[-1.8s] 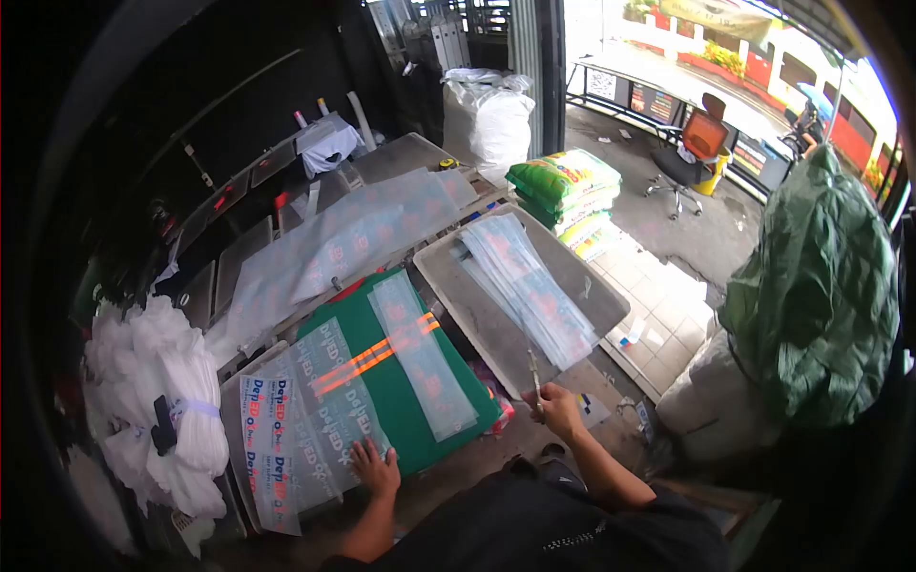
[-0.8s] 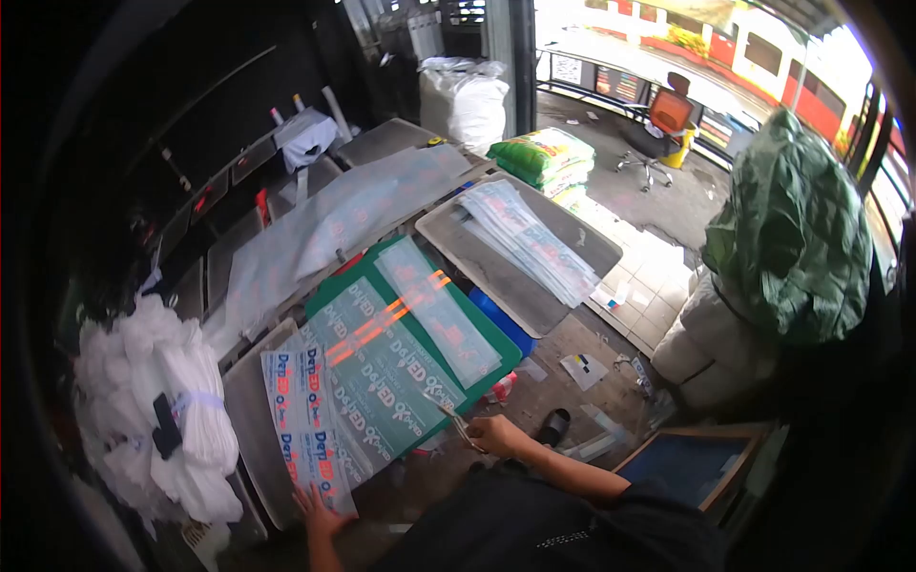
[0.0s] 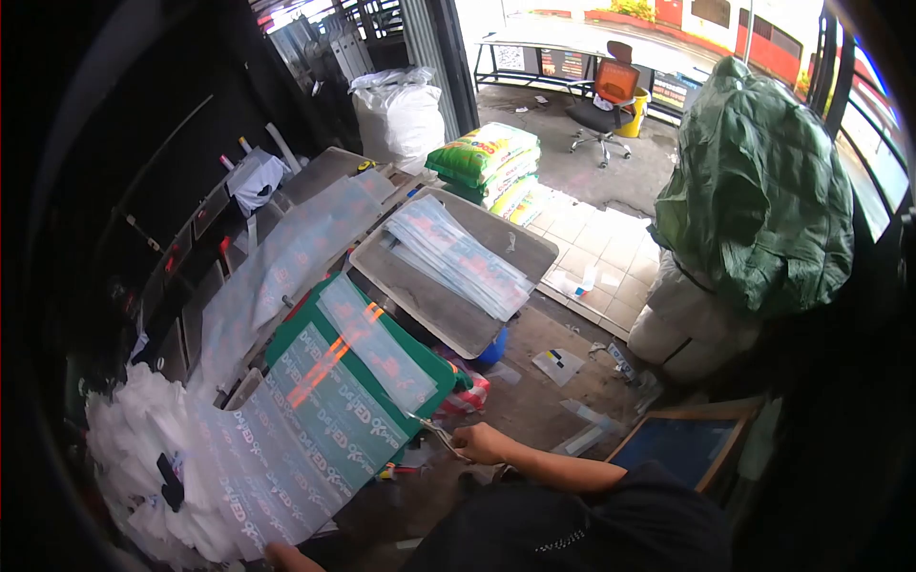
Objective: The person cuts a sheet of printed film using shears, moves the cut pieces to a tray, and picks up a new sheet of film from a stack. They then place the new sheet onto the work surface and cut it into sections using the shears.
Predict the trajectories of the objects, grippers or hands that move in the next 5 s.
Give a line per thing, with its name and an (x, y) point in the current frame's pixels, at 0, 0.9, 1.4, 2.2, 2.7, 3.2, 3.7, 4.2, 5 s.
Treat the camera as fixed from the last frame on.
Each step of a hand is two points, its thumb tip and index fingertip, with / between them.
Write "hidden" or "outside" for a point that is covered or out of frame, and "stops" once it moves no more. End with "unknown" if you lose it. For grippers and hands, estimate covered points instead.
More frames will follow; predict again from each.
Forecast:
metal shears: (444, 436) (475, 445) (473, 447) (428, 479) (414, 469) (398, 459) (386, 448) (378, 441) (364, 428)
left hand: (266, 547)/(272, 557) (368, 442)/(349, 435) (367, 434)/(355, 425) (368, 449)/(351, 438) (377, 453)/(353, 437) (380, 451)/(375, 449) (380, 456)/(375, 455) (403, 460)/(383, 439) (414, 464)/(387, 444)
right hand: (449, 452)/(455, 447) (479, 466)/(493, 464) (479, 468)/(495, 464) (441, 494)/(456, 497) (416, 481)/(430, 486) (399, 473)/(416, 477) (385, 463)/(403, 467) (379, 457)/(396, 464) (365, 444)/(383, 449)

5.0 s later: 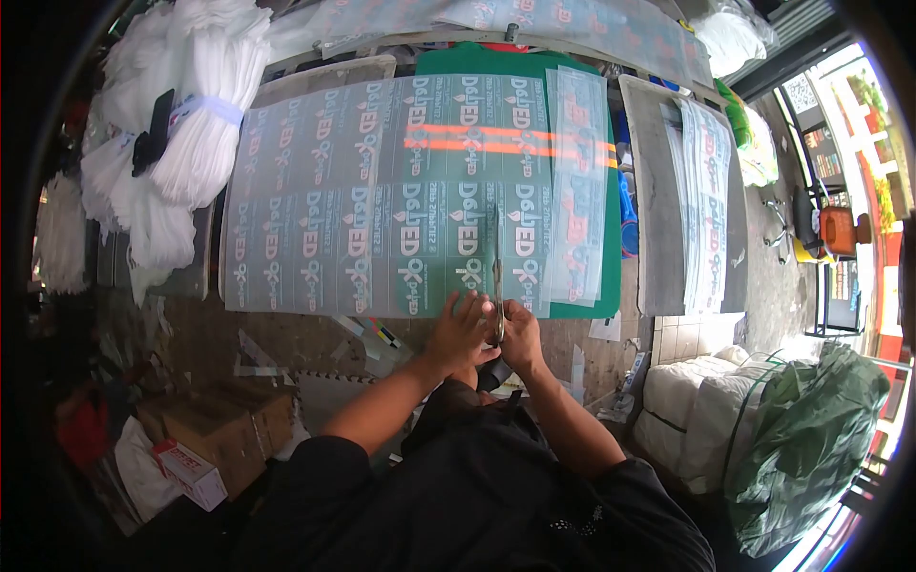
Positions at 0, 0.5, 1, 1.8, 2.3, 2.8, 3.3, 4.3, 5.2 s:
metal shears: (498, 276) (499, 257) (499, 227) (499, 162) (498, 142) (499, 130) (496, 108) (708, 234) (718, 219)
large printed film sheet: (388, 193) (388, 193) (389, 193) (391, 193) (390, 193) (391, 194) (371, 198) (359, 199) (359, 199)
printed film strip: hidden hidden hidden hidden hidden hidden (519, 111) (522, 173) (568, 188)
left hand: (493, 346)/(494, 307) (499, 342)/(497, 306) (501, 341)/(506, 307) (494, 338)/(508, 300) (491, 329)/(508, 299) (491, 325)/(507, 297) (491, 327)/(508, 298) (519, 287)/(516, 280) (584, 316)/(606, 291)
right hand: (486, 300)/(492, 315) (487, 283)/(494, 298) (488, 248)/(493, 268) (489, 175)/(490, 199) (488, 156)/(493, 179) (489, 137)/(492, 166) (487, 113)/(488, 137) (706, 218)/(699, 233) (718, 218)/(710, 233)

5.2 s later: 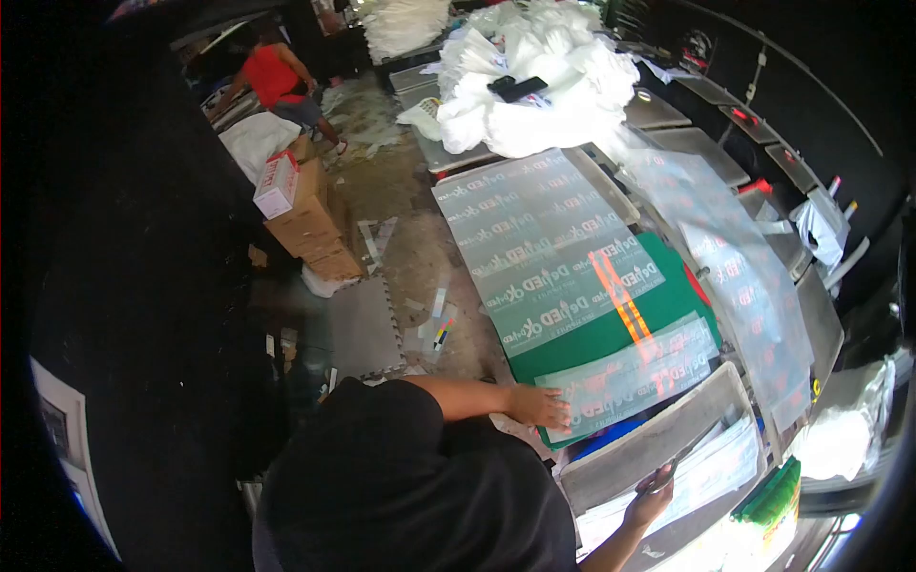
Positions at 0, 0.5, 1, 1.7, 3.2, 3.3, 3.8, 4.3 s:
metal shears: (671, 465) (650, 447) (606, 412) (473, 370) (510, 323) (511, 323) (520, 324) (529, 321)
large printed film sheet: (541, 250) (541, 250) (564, 243) (564, 257) stops
left hand: (537, 424)/(565, 427) (540, 403)/(571, 382) (545, 338)/(569, 313) (531, 315)/(551, 302) (505, 320)/(512, 315) (499, 326)/(514, 320) (491, 345)/(524, 331) (490, 344)/(520, 331)
right hand: (671, 462)/(656, 469) (642, 448)/(630, 456) (590, 409)/(578, 414) (453, 369)/(446, 384) (495, 317)/(485, 331) (497, 318)/(486, 331) (503, 319)/(493, 333) (514, 316)/(504, 327)

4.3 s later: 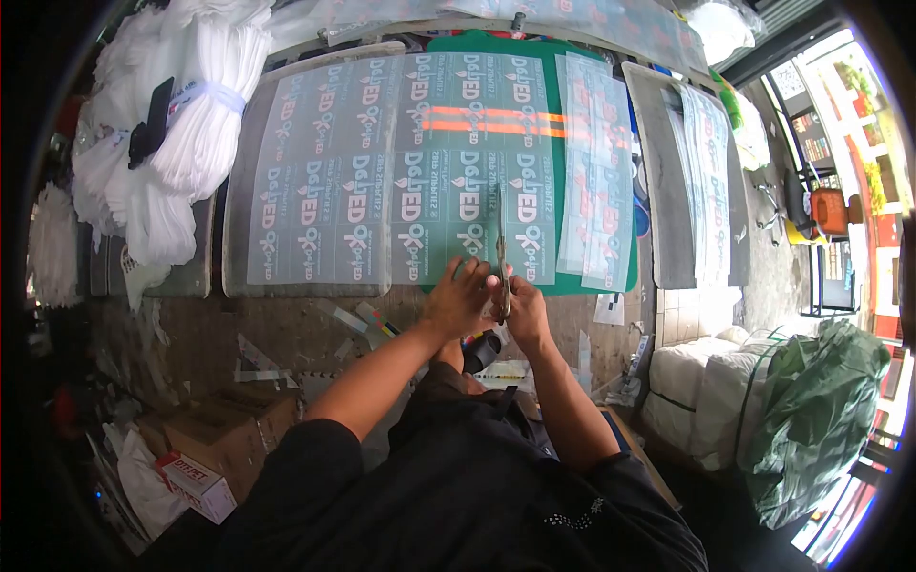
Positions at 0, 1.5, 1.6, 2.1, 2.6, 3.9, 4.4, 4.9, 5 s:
metal shears: (502, 255) (503, 173) (504, 165) (501, 134) (501, 116) (500, 78) outside (513, 134) (519, 125)
large printed film sheet: (399, 163) (403, 158) (404, 157) (405, 160) (403, 162) (380, 165) (351, 168) stops
left hand: (497, 313)/(500, 270) (504, 308)/(508, 263) (505, 308)/(508, 261) (504, 304)/(509, 258) (506, 303)/(508, 259) (508, 298)/(507, 256) (379, 420)/(372, 404) (644, 168)/(580, 160) (885, 262)/(808, 211)
right hand: (491, 275)/(492, 290) (491, 186)/(499, 208) (493, 175)/(499, 198) (494, 141)/(493, 167) (493, 124)/(494, 149) (489, 81)/(492, 105) (452, 24)/(477, 17) (512, 178)/(533, 172) (520, 209)/(540, 199)

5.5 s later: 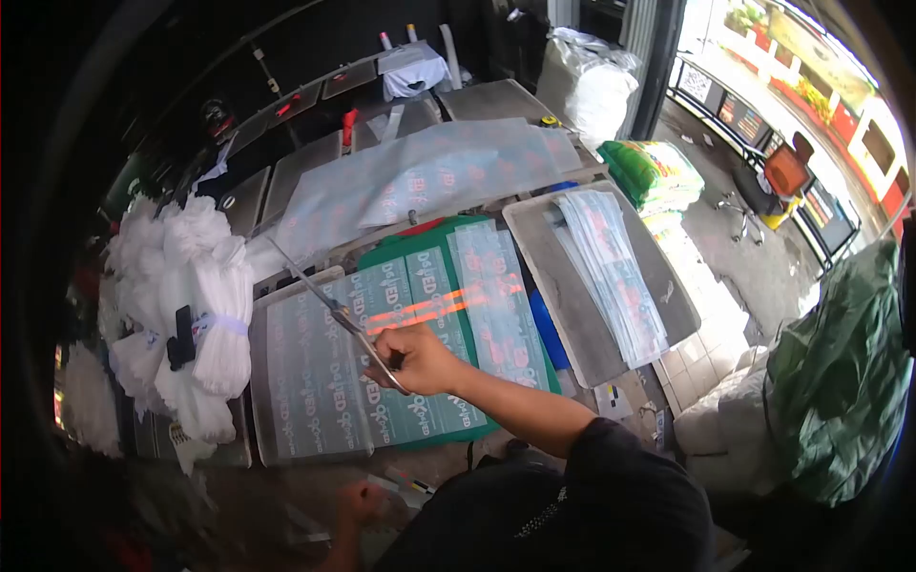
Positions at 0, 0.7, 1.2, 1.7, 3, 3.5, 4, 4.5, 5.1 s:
metal shears: (343, 317) (301, 368) (347, 364) (538, 386) (595, 311) (596, 316) stops
bunch of printed film strips: (499, 307) (499, 307) (499, 307) (499, 307) (500, 313) (496, 313) (484, 329) stops
printed film strip: (444, 332) (444, 332) (444, 332) (445, 339) (484, 322) (481, 320) (476, 330) (481, 330) hidden
left hand: (384, 484)/(373, 494) (301, 497)/(288, 489) (403, 487)/(396, 484) (475, 447)/(460, 405) (529, 418)/(525, 389) (537, 415)/(545, 386) (519, 425)/(526, 401) (514, 427)/(515, 399) (507, 422)/(501, 396)
right hand: (368, 373)/(394, 362) (319, 392)/(335, 382) (358, 381)/(375, 378) (535, 402)/(546, 403) (596, 333)/(600, 333) (599, 338)/(596, 320) (595, 342)/(595, 326) (545, 397)/(552, 386) (540, 384)/(545, 393)

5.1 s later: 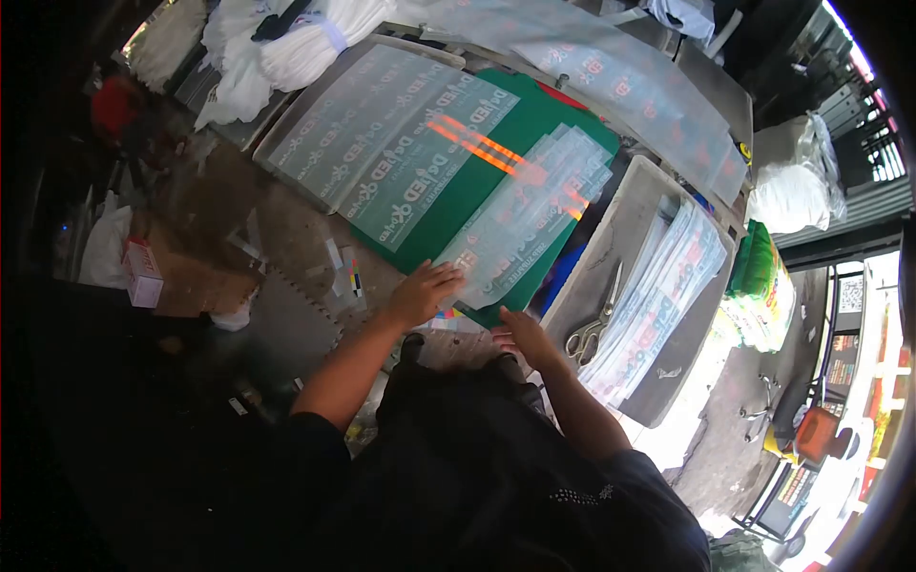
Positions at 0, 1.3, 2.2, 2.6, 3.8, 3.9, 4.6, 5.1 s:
metal shears: (601, 317) (601, 317) (601, 317) (601, 317) hidden hidden hidden (539, 263)
large printed film sheet: (389, 143) (389, 143) (389, 143) (389, 143) (419, 155) (423, 158) (452, 155) (450, 159)
bunch of printed film strips: (525, 216) (509, 250) (528, 313) (675, 283) hidden hidden hidden hidden
left hand: (444, 300)/(464, 275) (461, 332)/(475, 279) (485, 231)/(486, 218) (679, 184)/(661, 147) (442, 290)/(452, 249) (421, 272)/(426, 232) (436, 257)/(446, 225) (428, 256)/(437, 220)
right hand: (502, 303)/(498, 316) (505, 320)/(524, 310) (567, 380)/(574, 364) (644, 363)/(643, 359) (584, 311)/(604, 309) (584, 311)/(604, 309) (585, 339)/(593, 325) (532, 283)/(541, 266)

